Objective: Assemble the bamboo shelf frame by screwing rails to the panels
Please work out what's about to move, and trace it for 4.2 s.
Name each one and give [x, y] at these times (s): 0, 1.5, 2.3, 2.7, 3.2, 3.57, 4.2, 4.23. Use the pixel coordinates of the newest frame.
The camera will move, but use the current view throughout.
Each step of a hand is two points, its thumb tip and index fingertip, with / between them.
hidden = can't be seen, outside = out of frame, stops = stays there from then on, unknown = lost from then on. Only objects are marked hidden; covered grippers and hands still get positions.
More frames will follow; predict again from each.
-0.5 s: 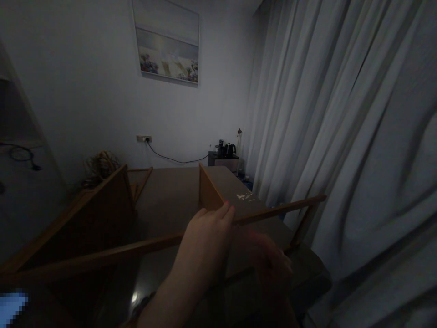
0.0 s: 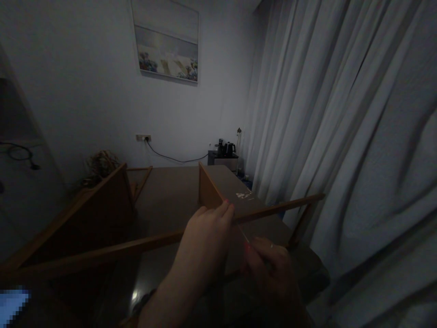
right hand: [245, 244]/[247, 273] [252, 242]/[249, 242] [246, 252]/[241, 244] [256, 233]/[251, 221] [253, 242]/[252, 239] [249, 237]/[249, 264] [246, 253]/[241, 242] [246, 254]/[241, 240]

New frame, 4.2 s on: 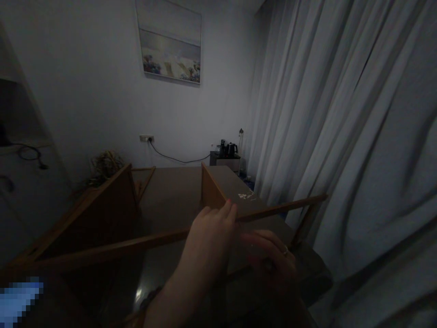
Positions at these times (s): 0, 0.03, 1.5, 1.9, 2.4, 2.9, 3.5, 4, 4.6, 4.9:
right hand: [249, 251]/[244, 240] [249, 252]/[244, 239] [258, 241]/[251, 235] [255, 239]/[261, 258] [251, 240]/[255, 232] [246, 250]/[250, 240] [264, 229]/[260, 222] [255, 241]/[260, 247] [252, 239]/[254, 236] [250, 249]/[248, 239]

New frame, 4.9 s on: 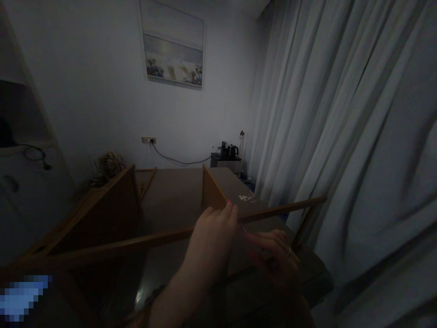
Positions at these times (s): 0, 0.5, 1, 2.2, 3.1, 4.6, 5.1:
right hand: [251, 249]/[249, 239] [252, 236]/[251, 248] [265, 233]/[259, 225] [264, 242]/[247, 243] [258, 229]/[255, 226] [252, 241]/[253, 242] [252, 243]/[251, 243]

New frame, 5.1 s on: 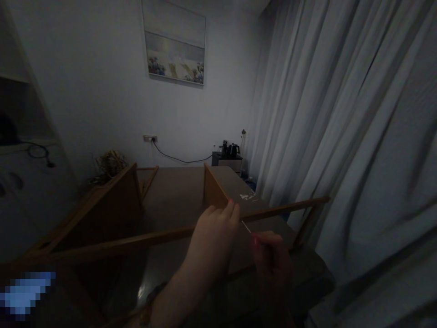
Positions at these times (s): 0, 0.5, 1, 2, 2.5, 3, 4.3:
right hand: [254, 242]/[253, 242] [248, 243]/[244, 244] [250, 246]/[244, 249] [243, 225]/[245, 237] [241, 218]/[247, 232] stops

